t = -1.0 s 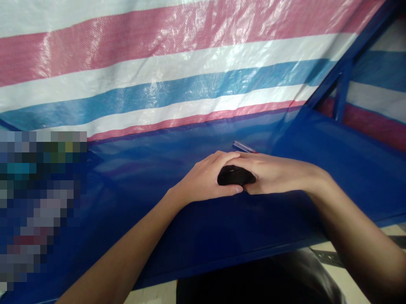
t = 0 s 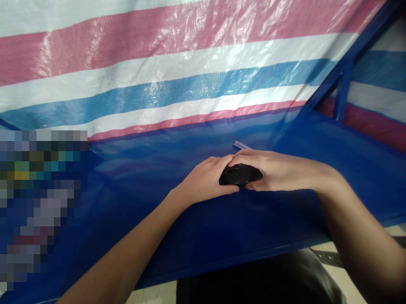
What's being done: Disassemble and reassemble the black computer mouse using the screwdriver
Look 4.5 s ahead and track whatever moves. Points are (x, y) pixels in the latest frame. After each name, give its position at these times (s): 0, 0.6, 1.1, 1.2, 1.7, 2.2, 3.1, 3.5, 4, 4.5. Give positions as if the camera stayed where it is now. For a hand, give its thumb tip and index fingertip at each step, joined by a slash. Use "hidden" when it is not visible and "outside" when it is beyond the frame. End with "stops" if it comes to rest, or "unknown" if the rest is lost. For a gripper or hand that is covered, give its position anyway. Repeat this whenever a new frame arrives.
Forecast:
black computer mouse: (240, 175) (242, 174) (241, 175) (241, 175) (243, 174) (243, 174) (242, 174) (241, 174) (241, 172) (234, 166)
left hand: (238, 190)/(238, 161) (238, 190)/(238, 161) (238, 191)/(238, 160) (238, 191)/(238, 159) (242, 190)/(240, 161) (243, 189)/(240, 162) (241, 189)/(238, 162) (241, 189)/(236, 158) (222, 153)/(236, 156) (215, 152)/(227, 158)
right hand: (251, 186)/(226, 171) (253, 186)/(227, 172) (253, 186)/(227, 175) (252, 187)/(228, 175) (251, 186)/(225, 168) (252, 186)/(228, 169) (250, 187)/(224, 165) (253, 186)/(226, 166) (246, 183)/(221, 162) (231, 180)/(220, 159)

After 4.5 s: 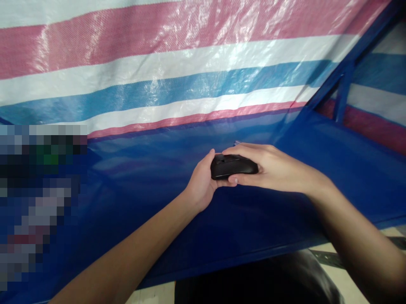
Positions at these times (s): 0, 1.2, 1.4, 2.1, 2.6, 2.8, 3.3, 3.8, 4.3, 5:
black computer mouse: (234, 166) (231, 166) (230, 165) (230, 165) (228, 162) (228, 161) (229, 162) (228, 162) (227, 162) (224, 156)
left hand: (215, 151)/(227, 158) (212, 150)/(223, 155) (210, 150)/(221, 156) (214, 149)/(221, 153) (210, 148)/(219, 151) (210, 148)/(219, 151) (211, 147)/(219, 152) (212, 149)/(219, 152) (209, 147)/(217, 152) (202, 143)/(210, 147)
right hand: (232, 180)/(221, 159) (227, 178)/(218, 159) (227, 178)/(218, 157) (226, 177)/(216, 156) (228, 173)/(219, 151) (228, 172)/(221, 150) (228, 173)/(222, 151) (226, 173)/(220, 151) (225, 172)/(217, 151) (230, 167)/(223, 140)

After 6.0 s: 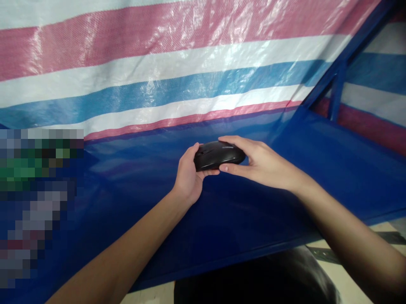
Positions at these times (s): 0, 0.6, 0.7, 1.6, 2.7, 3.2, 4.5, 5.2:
black computer mouse: (219, 155) (220, 154) (220, 154) (221, 158) (226, 161) (226, 161) (220, 166) (222, 170)
left hand: (200, 144)/(206, 146) (201, 145)/(209, 146) (201, 146)/(209, 147) (200, 147)/(211, 148) (207, 145)/(215, 149) (209, 147)/(215, 150) (202, 150)/(210, 153) (205, 149)/(213, 155)
right hand: (223, 166)/(217, 140) (223, 163)/(219, 139) (223, 163)/(219, 139) (230, 153)/(220, 142) (233, 138)/(226, 152) (233, 138)/(226, 145) (217, 177)/(208, 154) (219, 181)/(204, 166)

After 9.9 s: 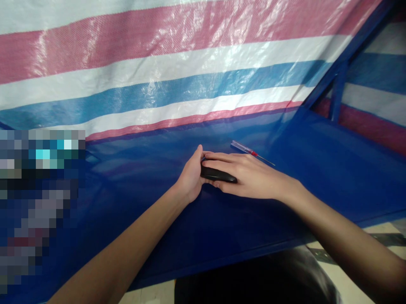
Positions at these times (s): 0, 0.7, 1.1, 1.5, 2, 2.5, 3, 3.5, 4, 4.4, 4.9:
black computer mouse: (219, 173) (220, 173) (219, 173) (220, 174) (219, 168) (218, 160) (232, 182) (229, 189) (221, 191) (221, 194) (230, 236)
left hand: (201, 148)/(217, 155) (202, 147)/(218, 154) (202, 147)/(217, 154) (203, 148)/(218, 155) (205, 147)/(219, 153) (201, 146)/(209, 149) (240, 166)/(249, 169) (247, 174)/(243, 171) (233, 160)/(233, 167) (236, 166)/(235, 170) (266, 218)/(278, 222)
right hand: (218, 182)/(200, 166) (218, 182)/(199, 168) (219, 182)/(200, 170) (218, 183)/(201, 173) (220, 179)/(202, 154) (223, 173)/(212, 149) (241, 142)/(228, 136) (229, 146)/(223, 142) (238, 151)/(237, 143) (238, 148)/(240, 150) (217, 156)/(211, 154)

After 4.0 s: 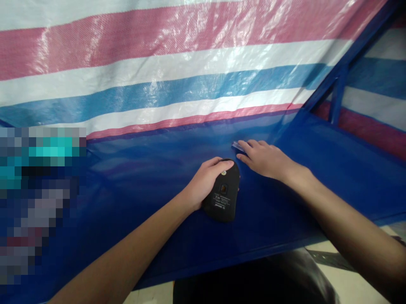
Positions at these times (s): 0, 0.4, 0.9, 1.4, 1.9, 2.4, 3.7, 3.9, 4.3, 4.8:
black computer mouse: (223, 192) (222, 195) (231, 238) (232, 236) (223, 199) (222, 189) stops
left hand: (235, 161)/(234, 167) (238, 167)/(236, 171) (267, 219)/(279, 224) (271, 220)/(282, 225) (239, 171)/(242, 170) (227, 162)/(230, 161) (224, 156)/(227, 161) (225, 156)/(227, 161) (225, 155)/(228, 162) (230, 156)/(231, 162)
right hand: (239, 152)/(238, 144) (239, 149)/(241, 151) (218, 157)/(212, 155) (215, 159)/(216, 165) (230, 148)/(229, 152) (226, 157)/(228, 161) (225, 162)/(229, 166) (224, 161)/(229, 165) (223, 161)/(230, 165) (221, 160)/(225, 157)

